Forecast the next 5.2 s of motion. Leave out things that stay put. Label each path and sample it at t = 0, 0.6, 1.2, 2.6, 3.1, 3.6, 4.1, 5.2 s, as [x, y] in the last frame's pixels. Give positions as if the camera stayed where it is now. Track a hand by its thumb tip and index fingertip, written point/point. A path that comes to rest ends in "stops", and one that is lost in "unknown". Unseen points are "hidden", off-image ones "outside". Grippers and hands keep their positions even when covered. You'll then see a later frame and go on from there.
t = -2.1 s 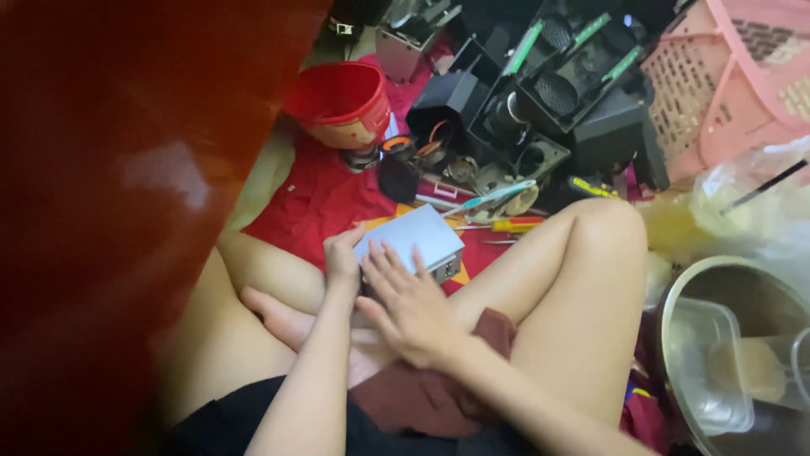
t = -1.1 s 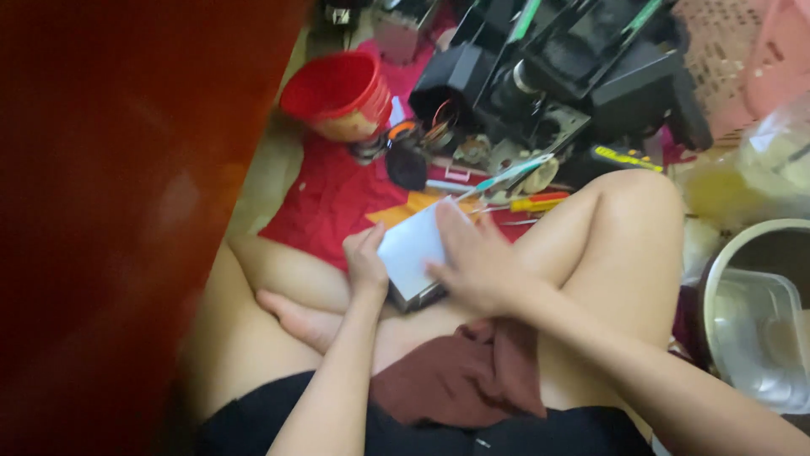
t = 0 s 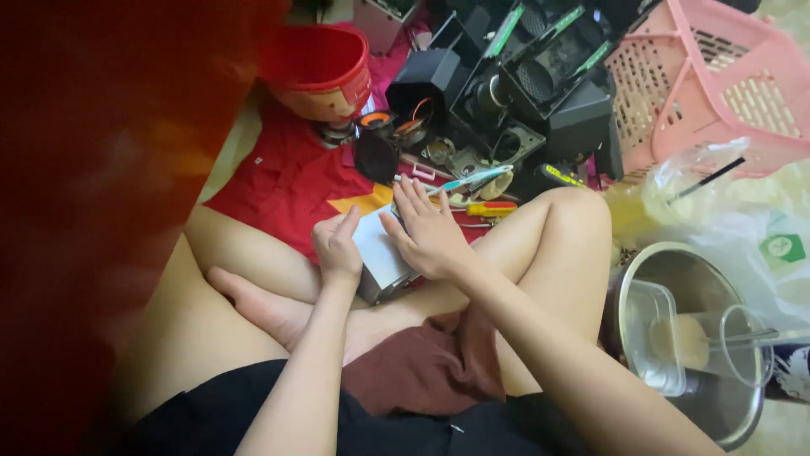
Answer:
small beige piece of sandpaper: hidden hidden hidden [421, 203] [408, 230] [409, 216] [405, 234] [408, 220]
right hand: [382, 218]/[397, 186] [376, 254]/[377, 217] [402, 208]/[420, 188] [427, 192]/[422, 184] [398, 219]/[416, 193] [408, 205]/[412, 194] [407, 225]/[417, 196] [403, 207]/[413, 208]

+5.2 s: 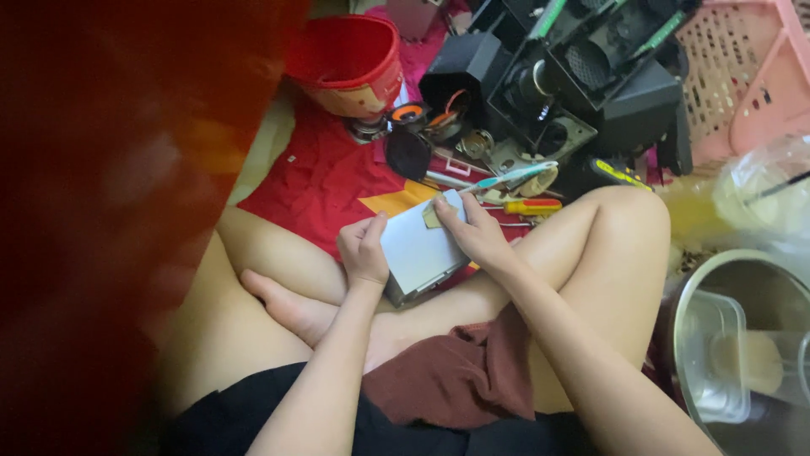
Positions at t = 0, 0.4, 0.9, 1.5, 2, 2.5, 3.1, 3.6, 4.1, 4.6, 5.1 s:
small beige piece of sandpaper: [435, 215] [434, 210] [434, 216] [421, 241] [419, 242] [428, 223] [421, 240] [432, 219] [419, 243] [429, 216] [437, 211]
right hand: [429, 202]/[442, 202] [429, 198]/[440, 200] [437, 205]/[443, 200] [417, 237]/[441, 199] [410, 239]/[437, 205] [417, 213]/[437, 202] [409, 237]/[436, 204] [426, 204]/[435, 200] [408, 240]/[435, 200] [424, 205]/[434, 199] [440, 196]/[435, 203]

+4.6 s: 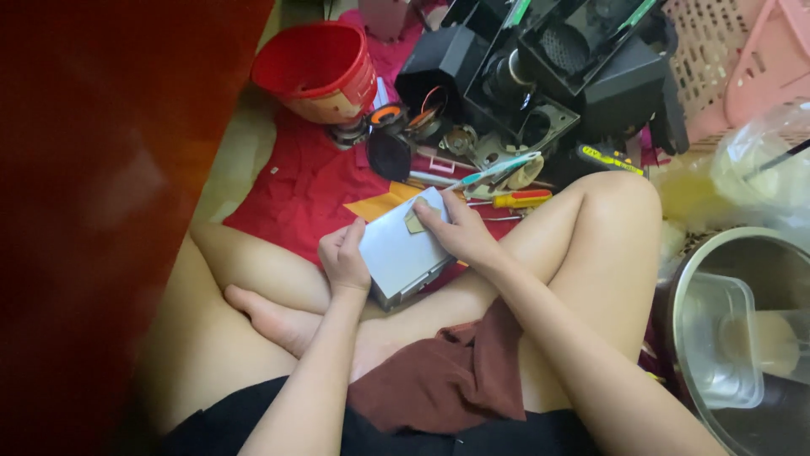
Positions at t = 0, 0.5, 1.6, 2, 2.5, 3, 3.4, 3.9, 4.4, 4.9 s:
small beige piece of sandpaper: [418, 219] [426, 214] [410, 244] [428, 222] [435, 218] [417, 243] [416, 241] [435, 229] [429, 207] [417, 224]
right hand: [410, 209]/[423, 202] [427, 199]/[424, 205] [397, 243]/[424, 199] [420, 207]/[426, 199] [429, 203]/[427, 199] [405, 243]/[424, 196] [404, 237]/[423, 196] [422, 217]/[429, 195] [432, 191]/[430, 187] [405, 221]/[422, 190]

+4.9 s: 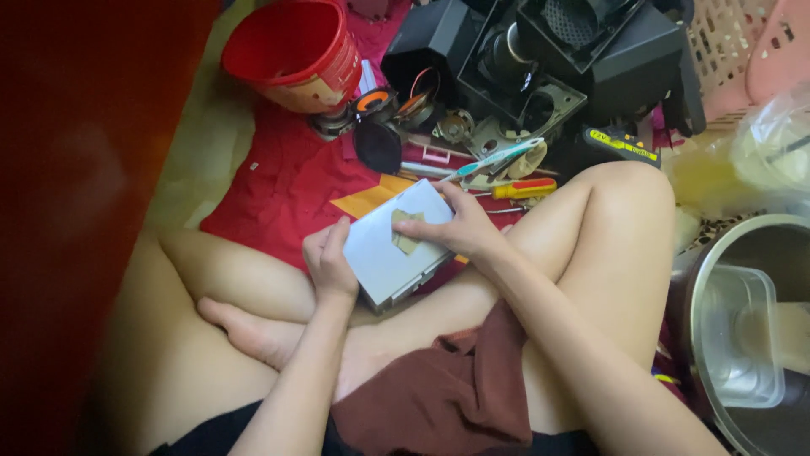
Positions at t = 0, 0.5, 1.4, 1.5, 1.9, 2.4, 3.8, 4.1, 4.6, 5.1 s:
small beige piece of sandpaper: [408, 231] [420, 208] [408, 243] [406, 245] [418, 209] [429, 199] [415, 251] [423, 238] [420, 214] [407, 244]
left hand: [348, 219]/[356, 250] [351, 222]/[358, 248] [352, 226]/[359, 261] [353, 226]/[357, 261] [360, 222]/[361, 256] [337, 216]/[349, 225] [340, 217]/[356, 234] stops
right hand: [393, 229]/[413, 191] [411, 193]/[422, 192] [398, 237]/[422, 197] [394, 242]/[420, 196] [409, 193]/[420, 185] [435, 183]/[431, 184] [397, 254]/[415, 186] [409, 237]/[419, 186] [417, 201]/[425, 188] [395, 240]/[421, 191]

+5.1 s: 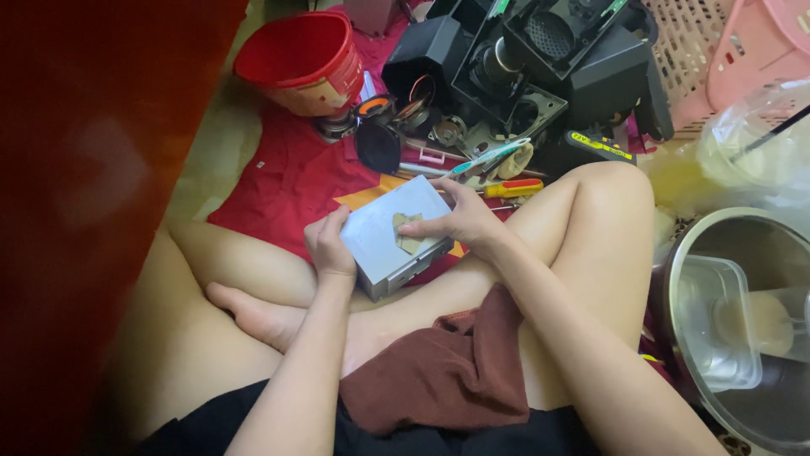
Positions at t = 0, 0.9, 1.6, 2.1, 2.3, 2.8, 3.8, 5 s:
silver-gray speaker box: [396, 237] [400, 234] [395, 237] [393, 236] [395, 237] [395, 231] [408, 225] [409, 223]
small beige piece of sandpaper: [408, 232] [419, 203] [400, 219] [401, 207] [404, 207] [396, 223] hidden [384, 215]
left hand: [347, 205]/[356, 224] [349, 211]/[353, 216] [347, 205]/[361, 218] [344, 207]/[358, 221] [344, 206]/[357, 218] [340, 206]/[353, 217] [332, 183]/[364, 218] [343, 178]/[366, 213]
right hand: [397, 226]/[419, 185] [414, 194]/[426, 186] [392, 216]/[417, 190] [396, 202]/[415, 191] [402, 199]/[420, 190] [391, 220]/[420, 184] [361, 216]/[347, 214] [376, 241]/[379, 213]

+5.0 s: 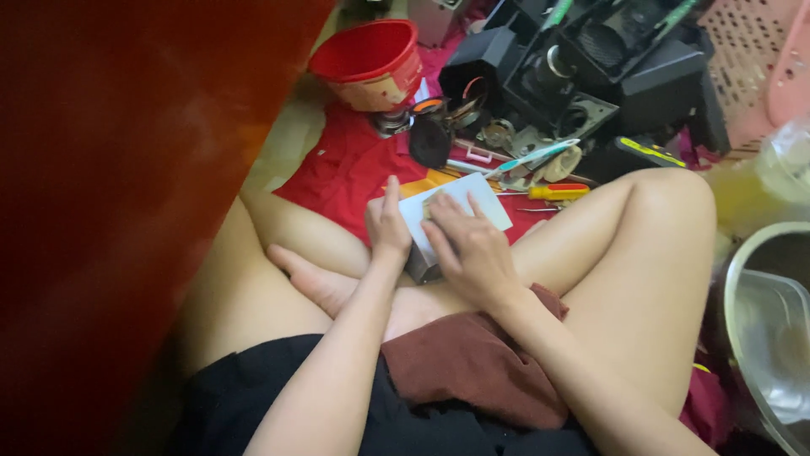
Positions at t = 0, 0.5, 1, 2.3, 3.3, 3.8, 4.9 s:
small beige piece of sandpaper: [432, 206] [436, 203] hidden [434, 207] [449, 230] hidden [481, 210]
right hand: [422, 228]/[426, 205] [416, 236]/[425, 204] [437, 225]/[449, 200] [379, 245]/[409, 181] [363, 255]/[437, 230] [412, 188]/[461, 214] [402, 182]/[447, 165]

